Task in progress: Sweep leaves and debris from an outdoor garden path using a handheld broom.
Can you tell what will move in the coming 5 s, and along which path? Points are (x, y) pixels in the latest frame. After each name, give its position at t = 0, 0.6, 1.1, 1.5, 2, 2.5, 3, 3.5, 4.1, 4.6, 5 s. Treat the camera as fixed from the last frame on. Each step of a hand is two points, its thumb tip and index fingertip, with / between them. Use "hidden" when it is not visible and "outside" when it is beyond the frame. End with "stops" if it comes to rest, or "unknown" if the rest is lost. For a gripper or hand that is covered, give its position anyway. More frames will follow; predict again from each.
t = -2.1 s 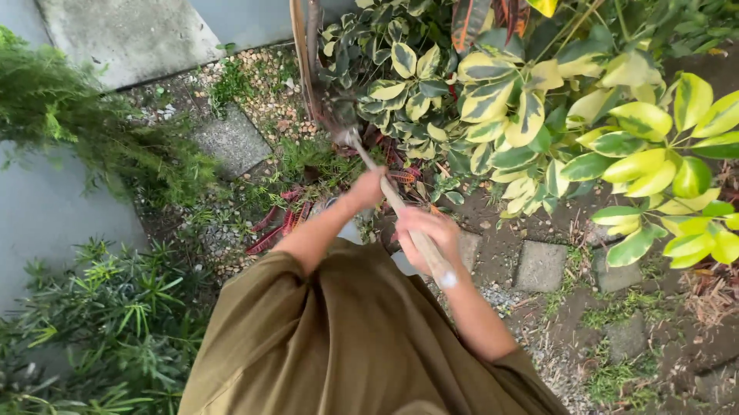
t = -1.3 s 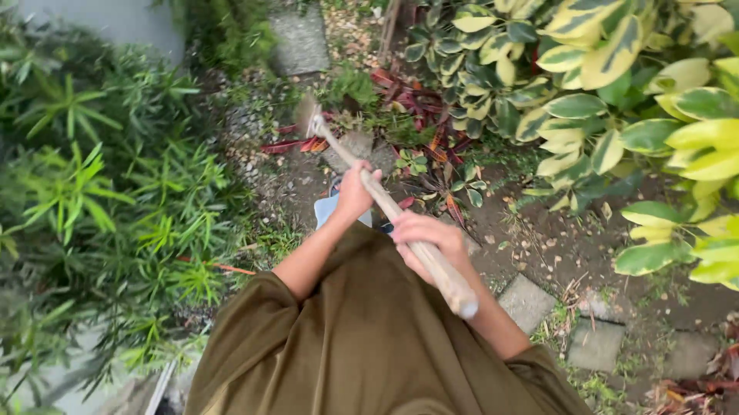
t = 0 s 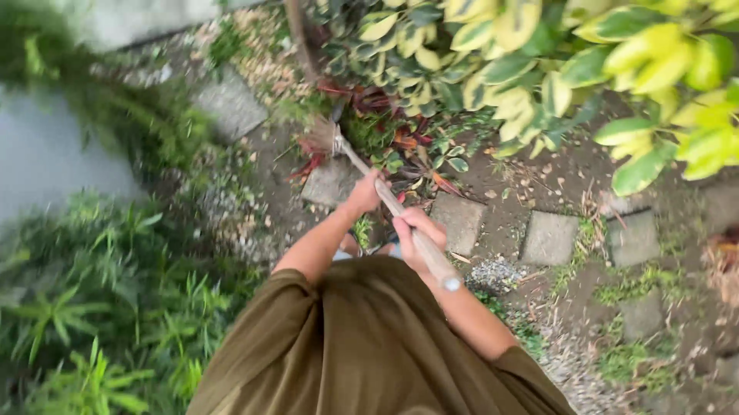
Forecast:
wooden-handled stick broom: (390, 201) (497, 246) (551, 291) (444, 210) (425, 209) (433, 211) (473, 241) (438, 203) (387, 206) (434, 232) (376, 197)
clump of red fallen leaves and green clippings: (375, 133) (410, 158) (444, 170) (398, 147) (393, 131) (406, 143) (423, 138) (422, 141) (405, 141) (423, 137) (428, 143)
left hand: (390, 182)/(381, 176) (484, 230)/(478, 219) (510, 271)/(515, 250) (429, 184)/(420, 174) (422, 200)/(419, 186) (435, 201)/(431, 192) (451, 230)/(464, 215) (429, 189)/(429, 183) (381, 199)/(375, 186) (439, 218)/(433, 204) (374, 181)/(367, 174)
right hand: (394, 218)/(401, 218) (528, 272)/(532, 279) (667, 402)/(651, 391) (473, 264)/(485, 263) (443, 256)/(459, 255) (437, 225)/(445, 228) (499, 304)/(514, 308) (446, 218)/(455, 219) (404, 231)/(413, 225) (417, 284)/(432, 283) (383, 229)/(388, 221)

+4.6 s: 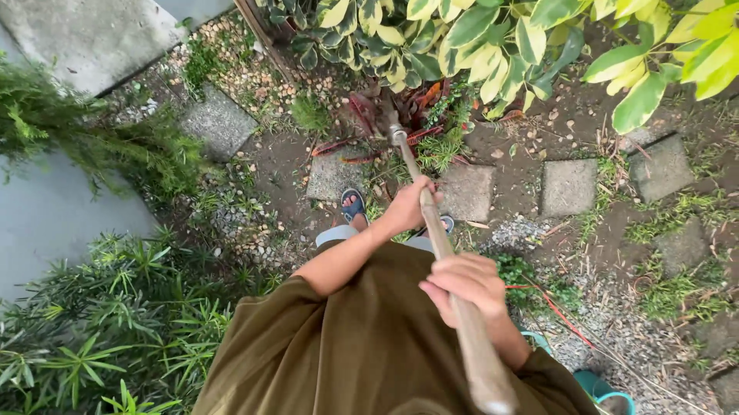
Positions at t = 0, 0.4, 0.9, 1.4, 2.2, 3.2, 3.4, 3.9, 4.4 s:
wooden-handled stick broom: (433, 221) (372, 195) (402, 213) (482, 216) (589, 198) (596, 220) (663, 232) (592, 174) (737, 176)
clump of red fallen leaves and green clippings: (404, 127) (411, 132) (411, 132) (446, 137) (488, 157) (479, 144) (505, 138) (524, 119) (524, 119)
left hand: (440, 202)/(431, 190) (370, 176)/(361, 171) (398, 195)/(392, 187) (473, 196)/(470, 183) (560, 177)/(557, 163) (568, 201)/(563, 186) (616, 208)/(615, 192) (537, 154)/(538, 149) (659, 161)/(655, 156)
right hand: (419, 282)/(433, 279) (380, 230)/(382, 222) (422, 264)/(433, 262) (490, 243)/(502, 242) (630, 222)/(635, 224) (639, 258)/(649, 257) (738, 284)/outside (662, 204)/(671, 197) outside

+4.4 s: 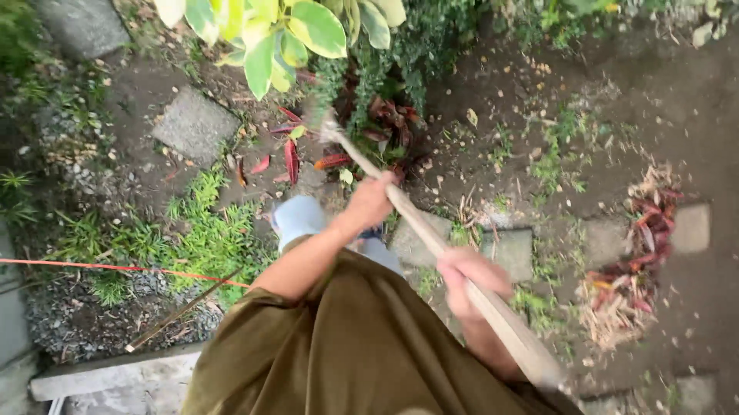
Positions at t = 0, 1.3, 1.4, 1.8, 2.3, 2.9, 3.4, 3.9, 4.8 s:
wooden-handled stick broom: (406, 210) (454, 227) (443, 232) (318, 229) (300, 239) (179, 223) (180, 233) (195, 241) (195, 240)
clump of red fallen leaves and green clippings: (375, 138) (400, 149) (390, 154) (303, 188) (264, 186) (374, 147) stops
left hand: (395, 191)/(395, 186) (443, 211)/(443, 200) (431, 213)/(431, 203) (313, 215)/(308, 206) (334, 213)/(327, 204) (194, 198)/(183, 198) (203, 204)/(194, 206) (224, 212)/(215, 211) (223, 210)/(213, 211)
right hand: (445, 264)/(450, 261) (489, 286)/(498, 288) (502, 307)/(511, 303) (341, 263)/(339, 258) (265, 319)/(259, 315) (153, 262)/(146, 255) (148, 274)/(146, 269) (162, 293)/(157, 291) (162, 284)/(161, 282)

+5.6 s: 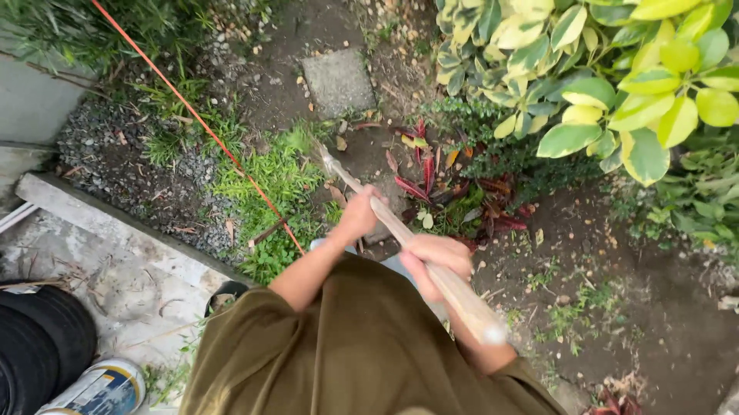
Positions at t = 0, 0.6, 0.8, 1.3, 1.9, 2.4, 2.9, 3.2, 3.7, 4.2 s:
wooden-handled stick broom: (388, 218) (388, 227) (387, 238) (426, 266) (445, 280) (447, 224) (406, 199) (468, 234) (460, 238) (482, 260)
clump of red fallen leaves and green clippings: (464, 203) (464, 203) (464, 203) (464, 203) (464, 203) (464, 203) (464, 203) (473, 199) (477, 197) (494, 200)
left hand: (386, 200)/(377, 197) (388, 211)/(378, 205) (384, 222)/(374, 216) (423, 242)/(412, 234) (432, 242)/(425, 236) (440, 209)/(429, 203) (396, 193)/(389, 186) (458, 228)/(454, 219) (442, 219)/(448, 208) (476, 249)/(475, 236)
right hand: (403, 253)/(410, 249) (402, 264)/(404, 262) (420, 290)/(424, 289) (451, 334)/(460, 336) (469, 353)/(479, 357) (472, 267)/(478, 268) (420, 214)/(422, 207) (476, 258)/(482, 252) (472, 249)/(476, 246) (484, 294)/(489, 291)

